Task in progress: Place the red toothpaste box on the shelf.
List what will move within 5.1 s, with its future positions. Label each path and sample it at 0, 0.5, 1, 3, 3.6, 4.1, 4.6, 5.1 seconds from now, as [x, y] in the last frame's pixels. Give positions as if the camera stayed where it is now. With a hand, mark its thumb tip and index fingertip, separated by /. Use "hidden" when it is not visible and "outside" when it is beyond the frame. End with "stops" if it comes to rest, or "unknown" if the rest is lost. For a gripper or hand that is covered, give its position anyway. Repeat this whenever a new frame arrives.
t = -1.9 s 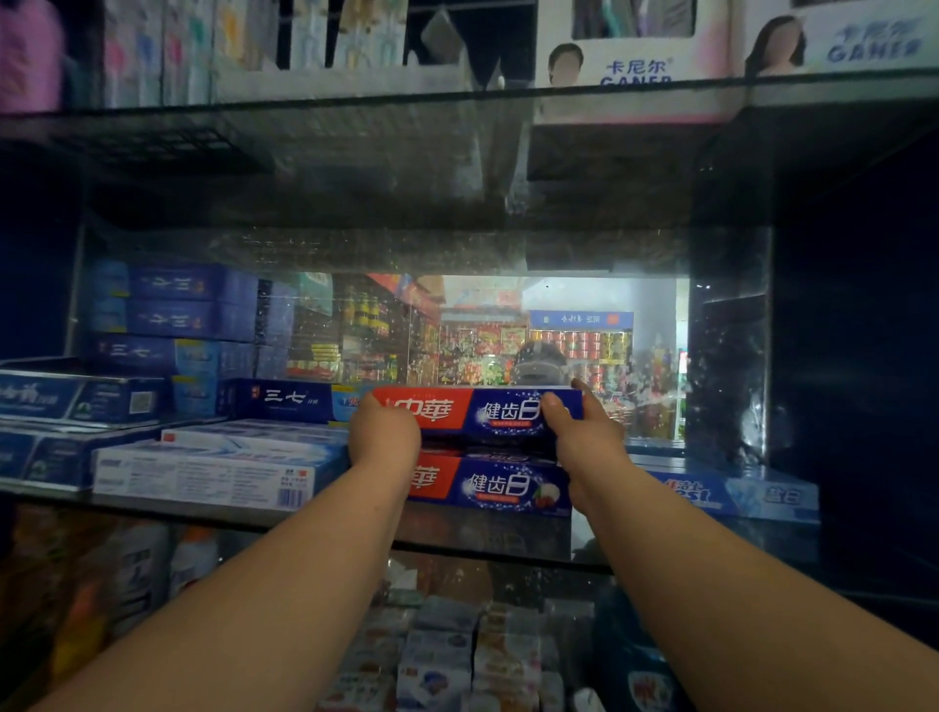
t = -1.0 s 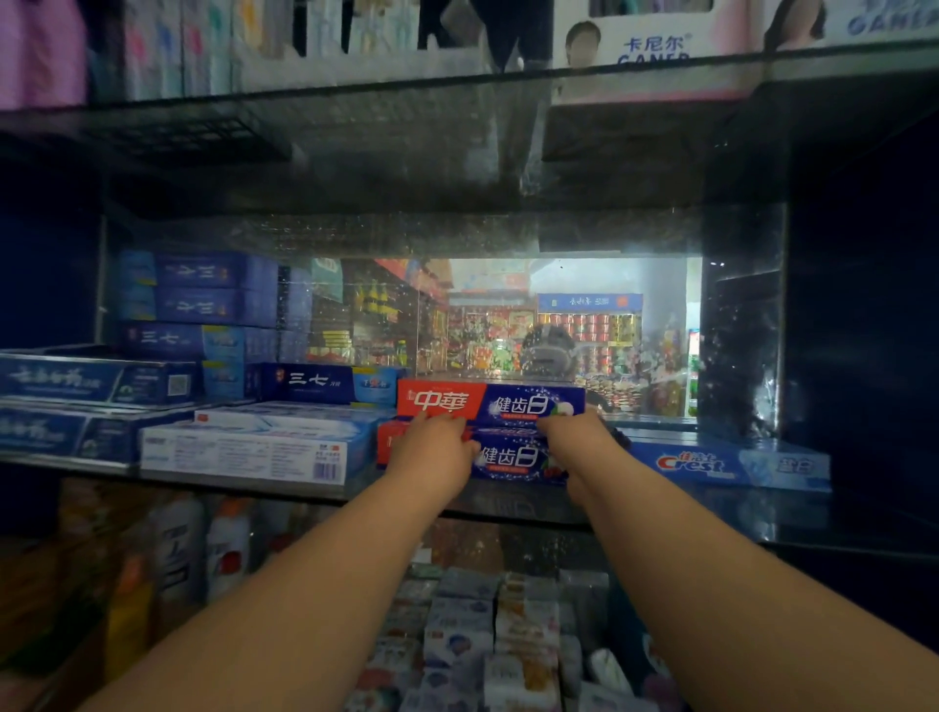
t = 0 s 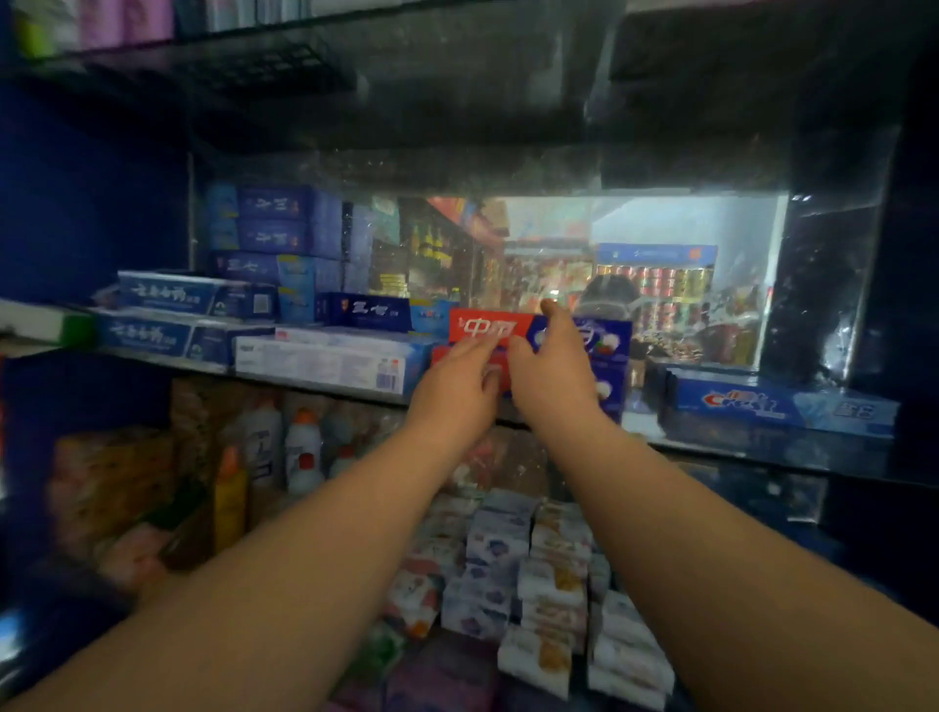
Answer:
red and blue toothpaste box: hidden hidden outside outside outside outside [183, 455] [415, 364]
red and blue toothpaste box: hidden hidden outside outside outside outside [223, 416] [512, 355]
left hand: [497, 361]/[500, 326] outside/[202, 693] outside outside outside outside [240, 483]/[272, 450] [470, 393]/[470, 376]
right hand: [519, 331]/[543, 293] [209, 693]/[222, 620] outside outside outside outside [277, 440]/[277, 428] [554, 362]/[555, 335]

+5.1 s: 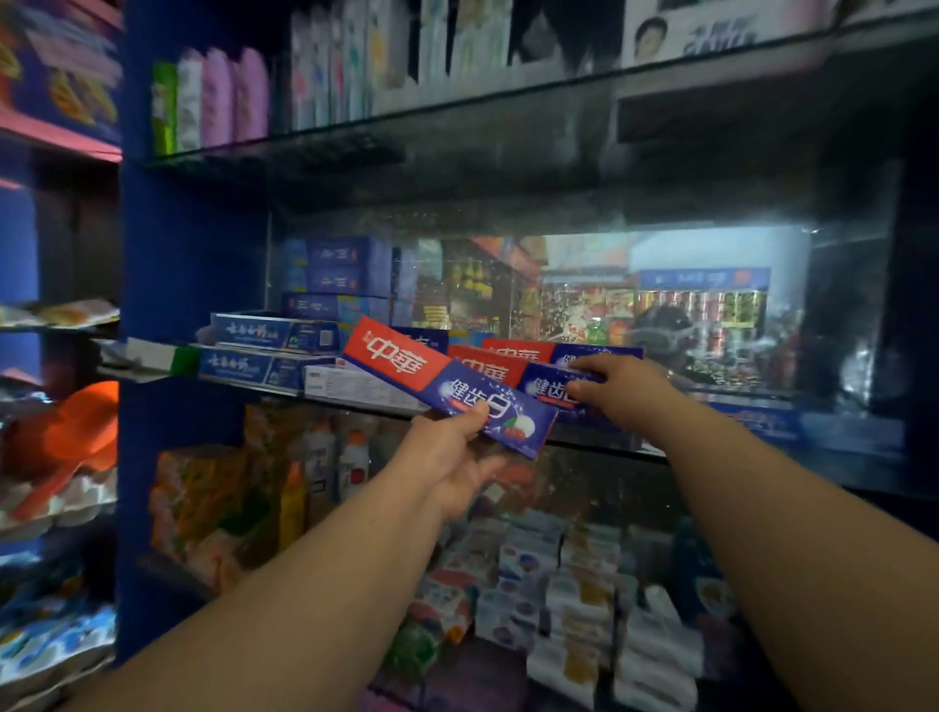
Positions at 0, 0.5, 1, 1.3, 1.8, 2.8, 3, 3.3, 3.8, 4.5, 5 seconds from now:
red and blue toothpaste box: [449, 386] [509, 392] [544, 404] [545, 400] [537, 401] hidden hidden hidden hidden [542, 415] hidden
red and blue toothpaste box: [528, 379] [534, 369] [540, 359] [544, 350] [552, 365] hidden hidden hidden hidden [552, 360] [552, 360]
red and blue toothpaste box: outside outside outside outside outside outside outside outside outside [306, 483] [509, 377]
red and blue toothpaste box: outside outside outside outside outside outside outside outside outside [347, 488] [534, 336]
left hand: [494, 410]/[494, 396] [546, 410]/[547, 404] [524, 392]/[513, 365] [549, 398]/[519, 377] [533, 401]/[517, 388] unknown
right hand: [566, 385]/[570, 362] [579, 347]/[578, 339] [564, 339]/[557, 329] [567, 335]/[561, 324] [536, 359]/[520, 341] outside outside outside outside [337, 526]/[359, 473] [542, 365]/[561, 351]

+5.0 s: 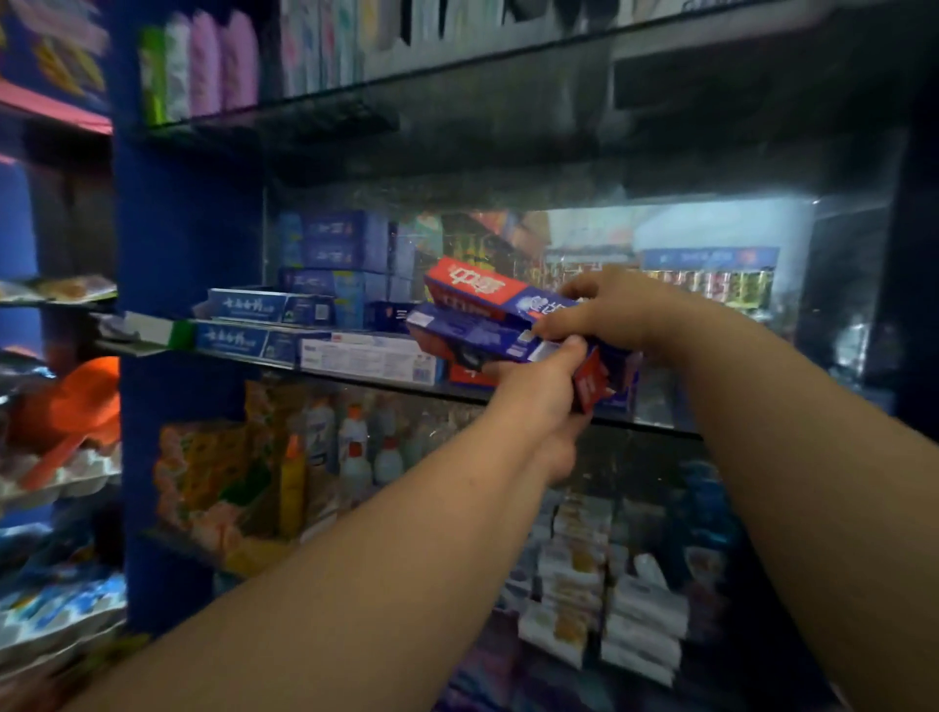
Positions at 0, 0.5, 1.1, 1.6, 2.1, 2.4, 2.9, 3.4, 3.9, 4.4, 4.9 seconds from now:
red and blue toothpaste box: [499, 345] [500, 380] [522, 384] [512, 385] [515, 380] [504, 361] [527, 335] stops
red and blue toothpaste box: [521, 302] [516, 345] hidden hidden hidden hidden [517, 377] stops
left hand: [580, 339]/[550, 342] [571, 386]/[485, 359] [578, 409]/[514, 351] [537, 429]/[480, 364] [514, 449]/[461, 374] [522, 415]/[475, 348] [531, 386]/[491, 341] [526, 405]/[477, 344] [422, 456]/[377, 404] outside/[167, 704] outside
right hand: [530, 332]/[551, 319] [540, 342]/[538, 333] [528, 345]/[547, 351] [491, 342]/[515, 354] [519, 383]/[496, 344] [517, 355]/[490, 318] [536, 325]/[504, 296] [516, 332]/[502, 289] [422, 401]/[392, 358] [258, 682]/[251, 649] outside

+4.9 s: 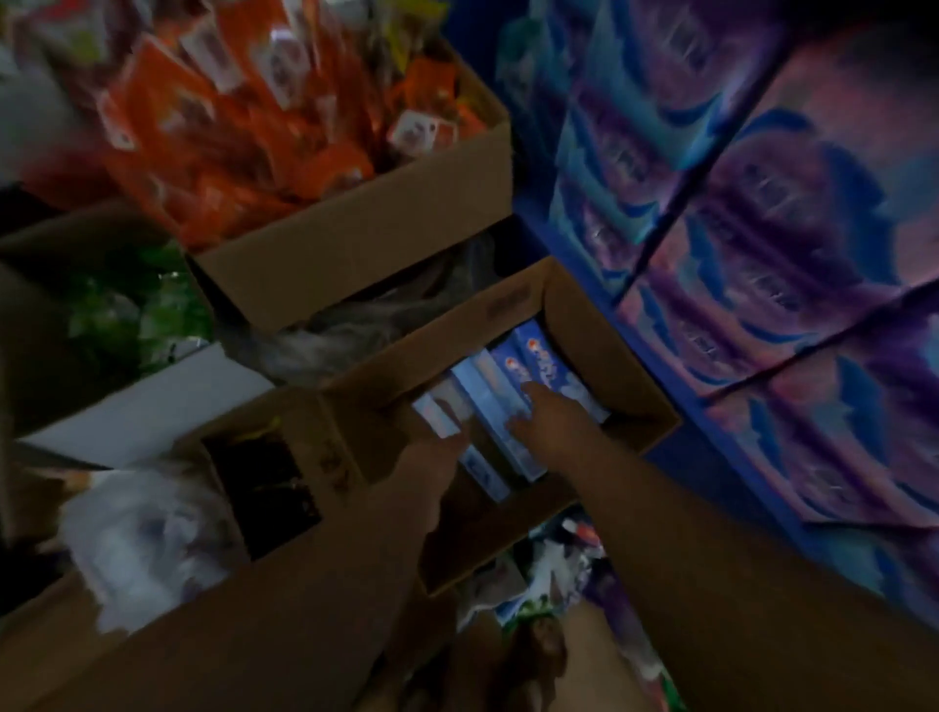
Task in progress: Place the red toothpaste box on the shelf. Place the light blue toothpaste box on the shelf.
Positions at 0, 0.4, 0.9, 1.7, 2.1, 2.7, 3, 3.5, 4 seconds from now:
light blue toothpaste boxes: [462, 440] [462, 446] [470, 419] [527, 43] hidden hidden hidden hidden hidden
left hand: [473, 434]/[443, 437] [473, 446]/[473, 464] [477, 419]/[476, 432] [641, 7]/[640, 108] unknown
right hand: [507, 421]/[523, 385] [497, 437]/[506, 416] [478, 433]/[502, 416] [536, 162]/outside unknown

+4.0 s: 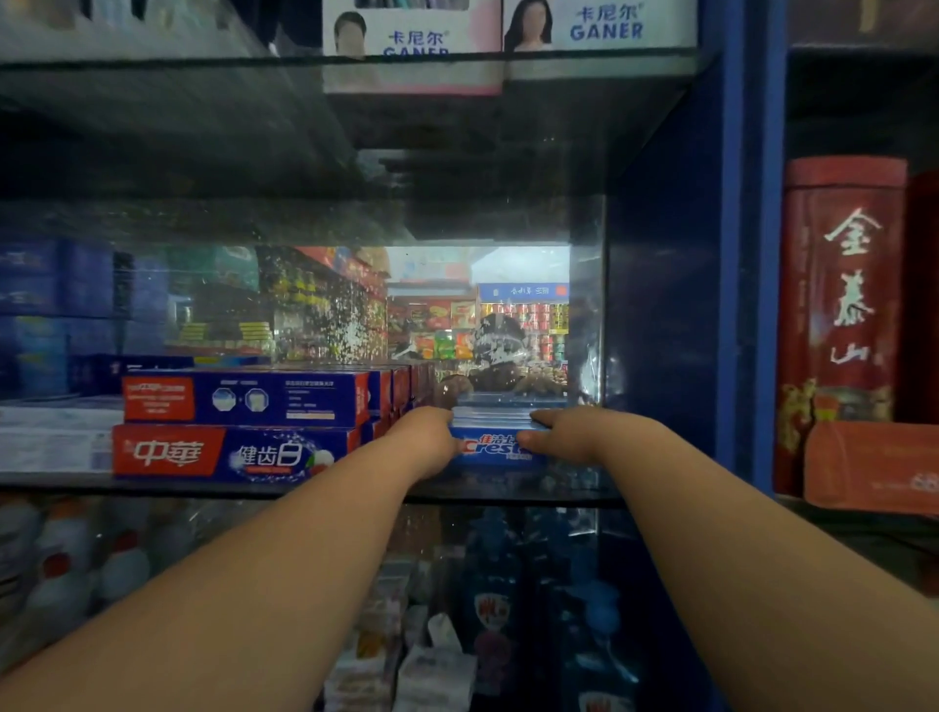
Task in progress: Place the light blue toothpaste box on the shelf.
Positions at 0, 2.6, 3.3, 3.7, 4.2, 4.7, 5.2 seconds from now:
light blue toothpaste boxes: [506, 439] hidden hidden hidden [464, 490] hidden hidden
light blue toothpaste boxes: hidden outside outside outside [47, 494] [461, 417] [507, 447]
left hand: [467, 439]/[455, 422] outside outside outside [59, 516]/[99, 479] [465, 439]/[480, 434] [428, 429]/[417, 419]
right hand: [516, 439]/[530, 411] outside outside outside [73, 562]/[106, 385] [506, 450]/[459, 362] [516, 437]/[507, 390]

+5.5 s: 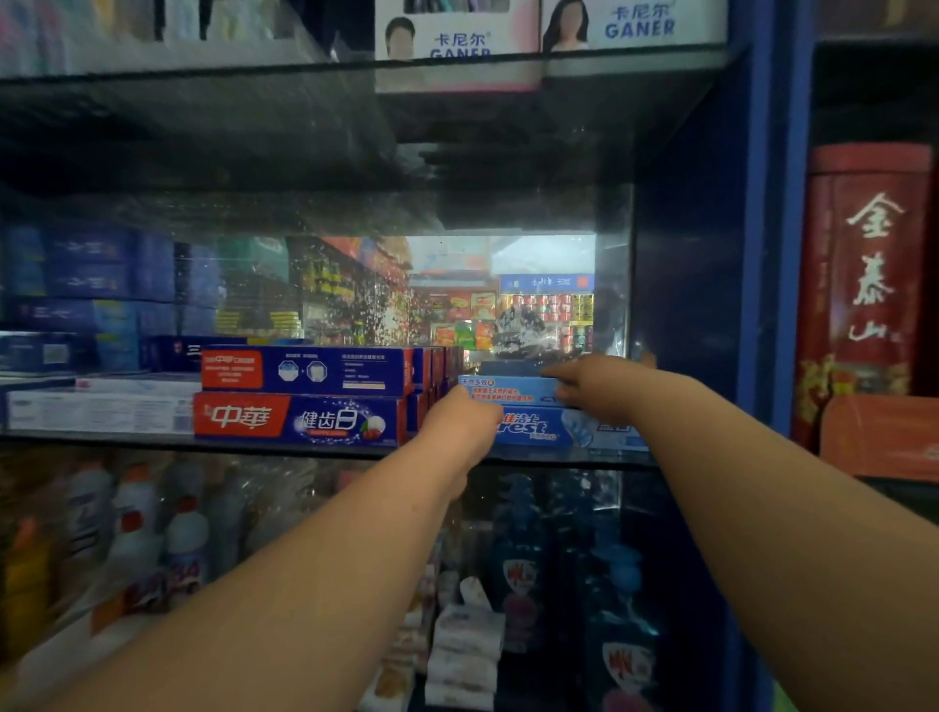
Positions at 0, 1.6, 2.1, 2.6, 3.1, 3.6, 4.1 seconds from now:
left hand: [497, 405]/[493, 401] outside unknown
right hand: [556, 386]/[536, 366] outside/[55, 708] outside outside outside outside outside

